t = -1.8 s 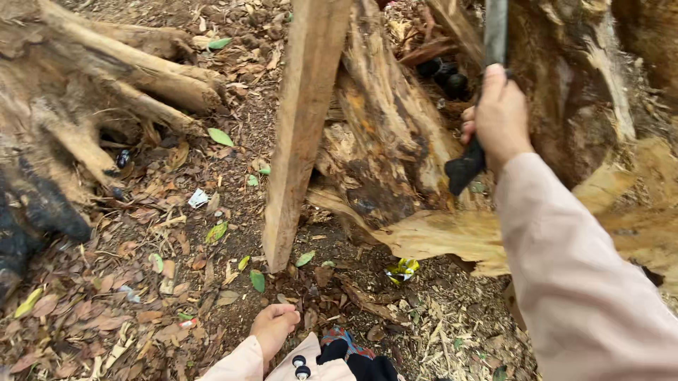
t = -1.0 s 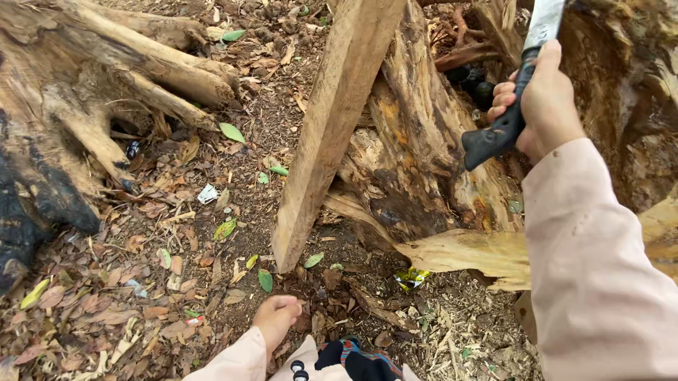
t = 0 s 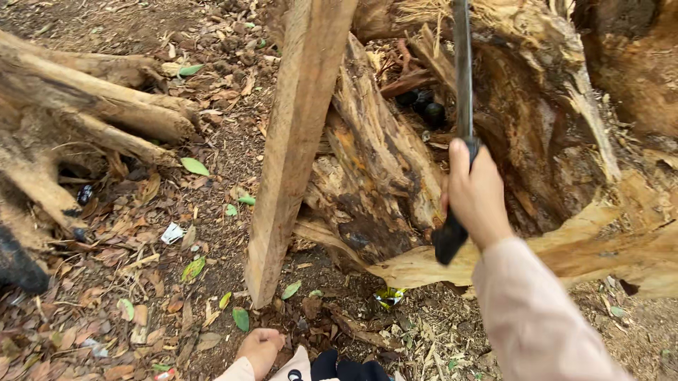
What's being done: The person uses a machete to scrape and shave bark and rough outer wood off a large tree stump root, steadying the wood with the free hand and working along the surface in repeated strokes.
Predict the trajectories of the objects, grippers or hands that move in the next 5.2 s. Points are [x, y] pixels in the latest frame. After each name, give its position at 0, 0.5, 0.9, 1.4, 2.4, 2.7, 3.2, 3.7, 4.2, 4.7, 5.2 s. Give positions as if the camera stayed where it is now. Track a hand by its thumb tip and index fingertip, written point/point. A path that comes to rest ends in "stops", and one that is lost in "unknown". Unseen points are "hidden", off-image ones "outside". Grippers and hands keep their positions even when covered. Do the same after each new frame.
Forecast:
black-handled machete: [465, 111] outside [534, 106] [488, 146] [477, 154] outside [607, 74] [632, 84] [525, 163] [522, 267] [463, 229]
left hand: [285, 337]/[280, 332] [283, 369]/[278, 358] [280, 375]/[275, 363] [286, 360]/[280, 351] [283, 370]/[280, 357] [268, 379]/[266, 365] [273, 376]/[268, 363] [274, 374]/[269, 362] [272, 375]/[272, 365] outside/[287, 374] outside
right hand: [460, 143]/[457, 162] outside/[626, 110] [556, 146]/[524, 176] [517, 167]/[491, 198] [482, 177]/[474, 197] [602, 116]/[584, 120] [557, 125]/[545, 133] [587, 126]/[560, 146] [511, 206]/[505, 222] [524, 305]/[519, 329] [468, 255]/[482, 268]

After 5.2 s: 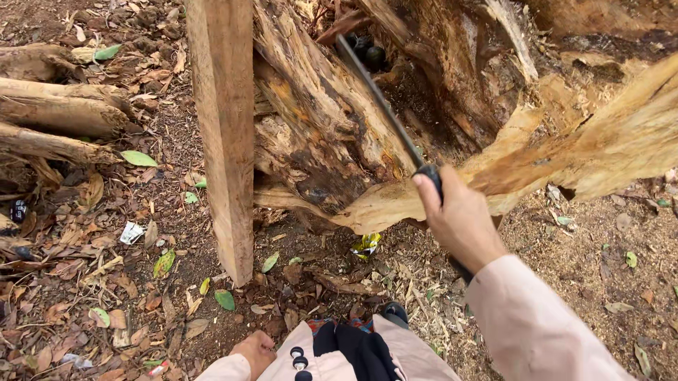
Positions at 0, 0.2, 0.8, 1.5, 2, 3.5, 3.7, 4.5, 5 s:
black-handled machete: [414, 155] [460, 159] [470, 194] [465, 227] [455, 268] [494, 241] [487, 241] [469, 240] [462, 231]
left hand: [277, 352]/[271, 343] [280, 338]/[277, 330] [356, 290]/[362, 281] [399, 358]/[404, 348] [393, 355]/[395, 347] [432, 352]/[429, 348] [454, 320]/[447, 316] [646, 332]/[595, 289] [650, 322]/[601, 275]
right hand: [422, 177]/[436, 189] [466, 185]/[482, 196] [485, 214]/[493, 231] [479, 260]/[485, 283] [477, 304]/[493, 324] [532, 271]/[537, 296] [522, 267]/[534, 299] [528, 254]/[515, 271] [525, 237]/[511, 254]

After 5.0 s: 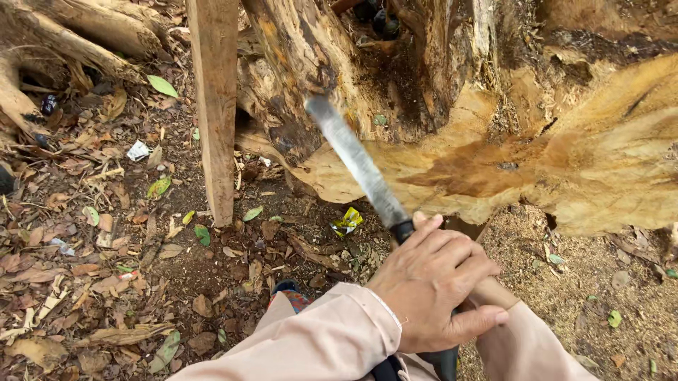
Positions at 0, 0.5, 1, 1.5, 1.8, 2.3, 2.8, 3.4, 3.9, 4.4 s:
black-handled machete: [390, 210] [383, 180] [442, 186] [417, 193] [450, 188] [438, 190] [425, 204] [414, 219] [416, 216] [385, 216]
left hand: [503, 324]/[488, 276] [461, 284]/[449, 239] [459, 279]/[450, 266] [465, 276]/[453, 268] [471, 283]/[458, 275] [469, 300]/[456, 290] [477, 320]/[461, 307] [480, 324]/[463, 313] [491, 330]/[477, 320] [479, 330]/[471, 294]
right hand: [444, 228]/[432, 245] [443, 234]/[431, 251] [450, 232]/[437, 245] [449, 246]/[438, 245] [464, 239]/[449, 252] [441, 241]/[439, 248] [444, 238]/[438, 239] [448, 241]/[430, 262] [431, 248]/[420, 252] [425, 251]/[421, 272]

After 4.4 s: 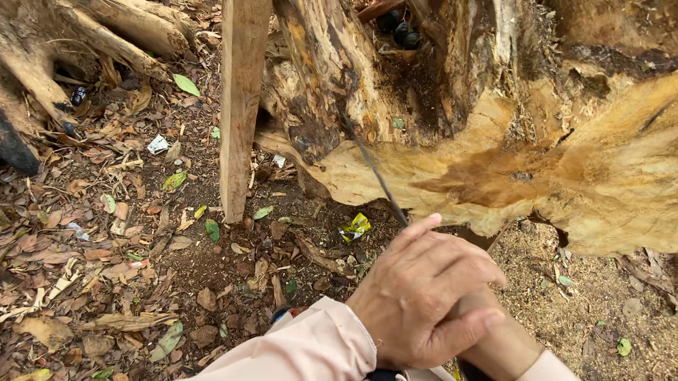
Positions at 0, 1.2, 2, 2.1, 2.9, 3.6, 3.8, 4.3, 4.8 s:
black-handled machete: [399, 215] [369, 211] [366, 374] [298, 222] [311, 201] [314, 184] [325, 169] [323, 182] [321, 177]
left hand: [492, 320]/[486, 286] [347, 292]/[340, 279] [320, 324]/[322, 303] [318, 314]/[320, 293] [291, 277]/[292, 269] [281, 247]/[278, 247] [295, 265]/[294, 258] [266, 260]/[268, 255] [254, 273]/[255, 269]
right hand: [438, 251]/[432, 273] [375, 268]/[372, 252] [331, 282]/[339, 251] [323, 304]/[331, 270] [317, 228]/[319, 243] [315, 190]/[329, 212] [332, 187]/[334, 218] [332, 202]/[330, 224] [329, 200]/[327, 223]

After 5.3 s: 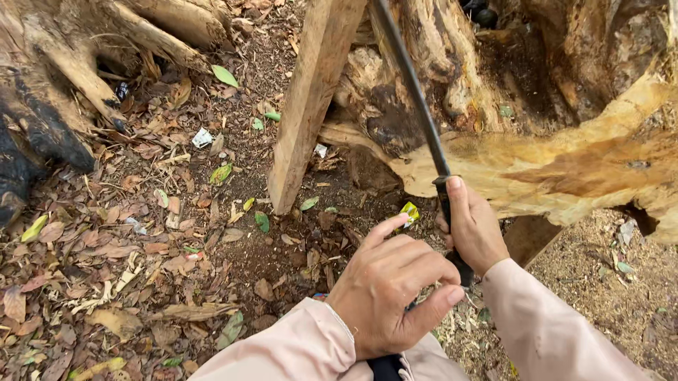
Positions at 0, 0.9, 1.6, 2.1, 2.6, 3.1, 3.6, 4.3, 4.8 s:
black-handled machete: [438, 157] [429, 221] outside outside outside outside outside outside outside
left hand: [455, 296]/[445, 289] [461, 300]/[455, 292] [579, 307]/[563, 302] outside/[661, 308] outside outside outside outside outside/[661, 289]
right hand: [452, 184]/[438, 204] [441, 251]/[428, 265] outside outside outside outside outside outside outside

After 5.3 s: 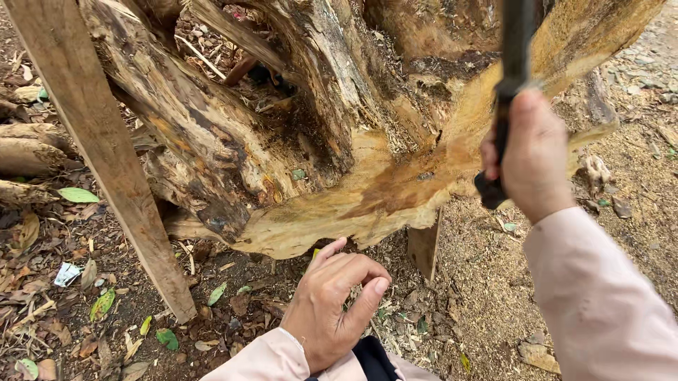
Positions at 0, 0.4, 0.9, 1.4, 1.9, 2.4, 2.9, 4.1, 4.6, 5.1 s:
black-handled machete: [516, 53] [455, 108] [461, 113] [467, 106] [493, 83] [488, 81] [501, 72] [477, 100] [467, 113] [477, 93]
left hand: [379, 280]/[379, 284] [358, 262]/[360, 263] [365, 266]/[366, 268] [367, 266]/[368, 272] [372, 263]/[373, 268] [370, 254]/[369, 259] [391, 319]/[377, 324] [364, 332]/[353, 335] [374, 329]/[359, 331] [373, 326]/[359, 330]
right hand: [512, 97]/[489, 129] [482, 143]/[468, 174] [478, 143]/[468, 167] [488, 130]/[475, 163] [527, 95]/[513, 143] [519, 96]/[508, 141] [531, 90]/[520, 133] [489, 119]/[471, 148] [504, 119]/[485, 150] [499, 113]/[486, 137]

